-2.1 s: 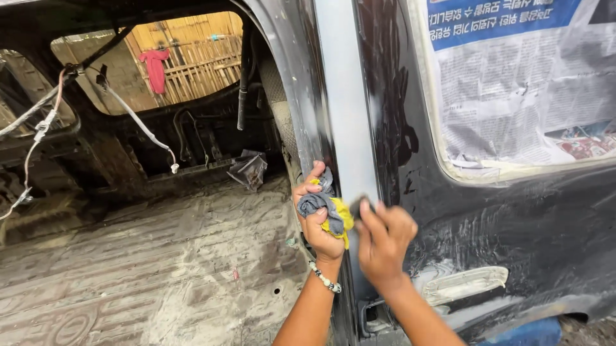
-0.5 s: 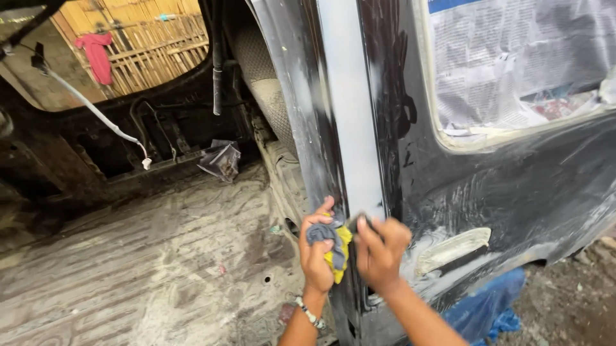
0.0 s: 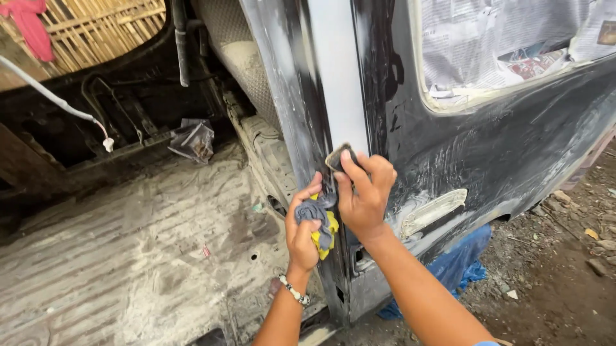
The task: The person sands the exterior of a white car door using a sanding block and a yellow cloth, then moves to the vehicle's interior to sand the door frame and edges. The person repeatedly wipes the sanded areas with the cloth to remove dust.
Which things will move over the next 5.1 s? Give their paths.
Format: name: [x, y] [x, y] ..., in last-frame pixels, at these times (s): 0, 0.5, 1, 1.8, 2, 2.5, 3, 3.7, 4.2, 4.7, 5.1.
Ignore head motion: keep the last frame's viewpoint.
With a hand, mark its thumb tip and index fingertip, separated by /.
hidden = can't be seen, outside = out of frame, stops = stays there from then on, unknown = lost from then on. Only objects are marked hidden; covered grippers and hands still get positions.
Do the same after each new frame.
yellow and grey cloth: [318, 220] [317, 230] [363, 202] outside outside outside outside outside outside outside outside
small dark sanding block: [341, 159] [357, 199] [384, 215] [411, 137] [410, 121] outside outside outside outside [422, 121] [398, 87]
left hand: [313, 221]/[319, 187] [313, 231]/[319, 193] [368, 202]/[362, 176] outside outside outside outside outside outside [412, 1]/outside outside
right hand: [339, 179]/[345, 164] [352, 203]/[356, 190] [373, 213]/[377, 199] [404, 154]/[413, 132] [406, 139]/[414, 115] [394, 27]/outside outside outside outside [418, 126]/[426, 102] [400, 84]/[403, 56]

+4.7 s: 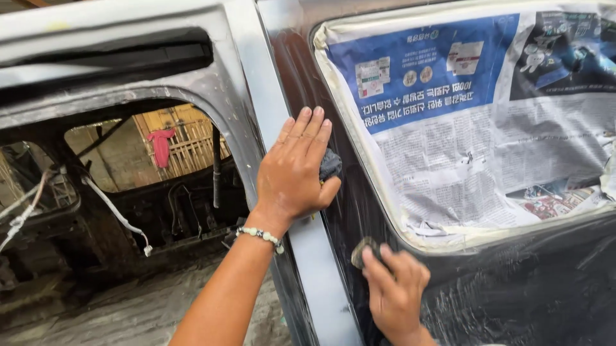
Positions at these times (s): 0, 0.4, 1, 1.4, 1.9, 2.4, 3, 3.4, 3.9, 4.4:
yellow and grey cloth: [328, 165] [320, 156] [319, 149] [330, 164] [341, 166] [386, 325] outside outside outside outside
small dark sanding block: [366, 254] [333, 226] [346, 229] [355, 230] [404, 237] [397, 312] [449, 325] outside outside outside
left hand: [330, 174]/[325, 121] [321, 167]/[327, 116] [316, 163]/[325, 113] [334, 170]/[326, 125] [343, 172]/[330, 131] [383, 332]/[387, 279] outside/[379, 331] outside/[381, 342] outside/[377, 339] outside/[374, 339]
right hand: [366, 258]/[366, 238] [338, 224]/[333, 206] [326, 184]/[328, 175] [356, 253]/[355, 235] [392, 264]/[394, 245] [402, 311]/[407, 295] [425, 337]/[435, 325] outside outside outside

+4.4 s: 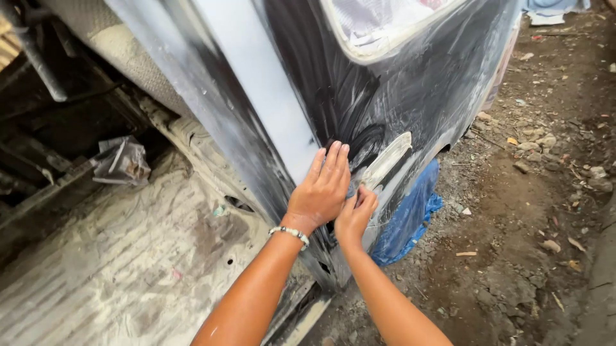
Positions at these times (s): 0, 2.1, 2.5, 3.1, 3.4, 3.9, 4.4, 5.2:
yellow and grey cloth: [349, 190] hidden [332, 105] outside [387, 108] outside [376, 179] [352, 147]
small dark sanding block: [359, 193] hidden hidden [351, 99] [375, 179] [380, 197] [387, 217] [345, 193]

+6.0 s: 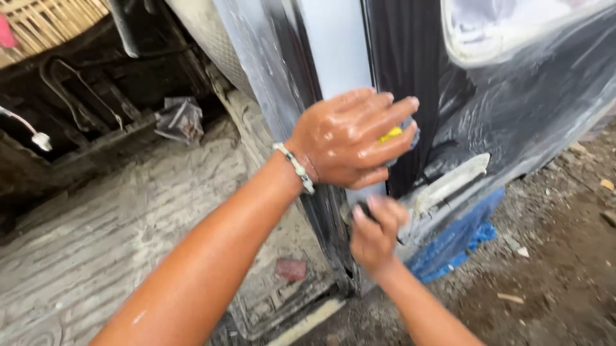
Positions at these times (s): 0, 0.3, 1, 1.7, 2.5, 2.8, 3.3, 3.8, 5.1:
yellow and grey cloth: [397, 136] [396, 133] [388, 82] [389, 76] [388, 150] [396, 150] [425, 165] [427, 176] hidden
small dark sanding block: [358, 213] [360, 232] [360, 222] [361, 183] [406, 189] [437, 172] [431, 188] [412, 210] [404, 221]
left hand: [377, 163]/[404, 125] [378, 160]/[404, 125] [370, 119]/[378, 90] [362, 117]/[380, 84] [377, 179]/[387, 153] [388, 173]/[394, 148] [417, 174]/[419, 158] [420, 181]/[425, 163] [413, 203]/[417, 189]
right hand: [356, 213]/[354, 214] [358, 225]/[354, 226] [357, 215]/[356, 217] [354, 203]/[364, 198] [402, 193]/[408, 195] [427, 179]/[433, 181] [415, 193]/[420, 195] [405, 201]/[410, 200] [394, 227]/[397, 230]

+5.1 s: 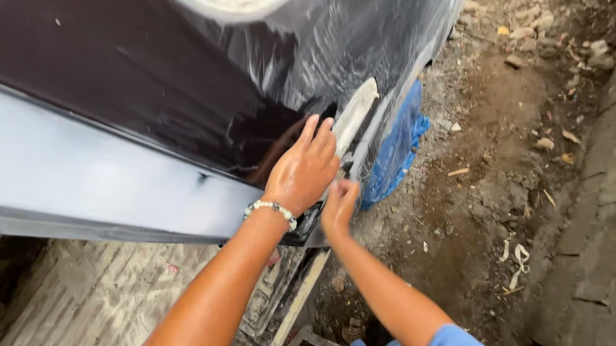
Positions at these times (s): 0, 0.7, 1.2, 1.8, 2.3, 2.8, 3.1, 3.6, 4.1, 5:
small dark sanding block: [341, 177] [353, 163] [362, 153] [357, 163] [370, 146] [372, 137] [372, 141] [359, 163] [368, 144] [372, 140]
left hand: [328, 174]/[326, 156] [345, 178]/[345, 159] [350, 189]/[350, 169] [350, 187]/[351, 168] [353, 188]/[350, 172] stops
right hand: [334, 188]/[338, 188] [340, 189]/[347, 168] [357, 160]/[361, 155] [357, 160]/[359, 158] [367, 151]/[371, 148] [363, 159]/[366, 154] [363, 159]/[366, 154] [357, 169]/[360, 158] [365, 163]/[368, 154] [368, 155]/[370, 147]

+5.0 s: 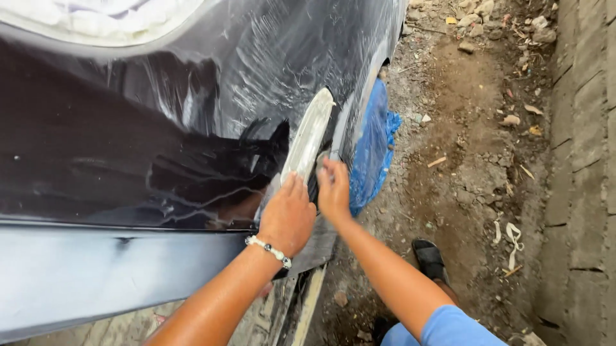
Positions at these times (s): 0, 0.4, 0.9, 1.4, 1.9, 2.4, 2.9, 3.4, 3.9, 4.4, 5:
yellow and grey cloth: hidden hidden [209, 214] [164, 100] [203, 108] [234, 114] [260, 119] [189, 209] [220, 191] [227, 186] [240, 189]
small dark sanding block: [323, 161] [331, 180] [315, 210] [314, 213] [311, 220] [303, 239] [321, 212] [270, 211] [270, 192] [275, 167] [278, 167]
left hand: [307, 220]/[303, 202] [303, 232]/[299, 218] [245, 225]/[240, 218] [160, 137]/[163, 142] [282, 237]/[274, 216] [259, 262]/[247, 258] [261, 132]/[258, 115] [192, 214]/[192, 214] [219, 212]/[208, 209] [226, 212]/[215, 199] [237, 210]/[227, 198]
right hand: [322, 178]/[322, 169] [326, 188]/[328, 185] [313, 212]/[318, 209] [310, 220]/[316, 216] [310, 223]/[313, 220] [303, 235]/[305, 229] [321, 215]/[324, 209] [265, 222]/[268, 207] [268, 200]/[271, 192] [270, 197]/[272, 196] [271, 192]/[273, 188]

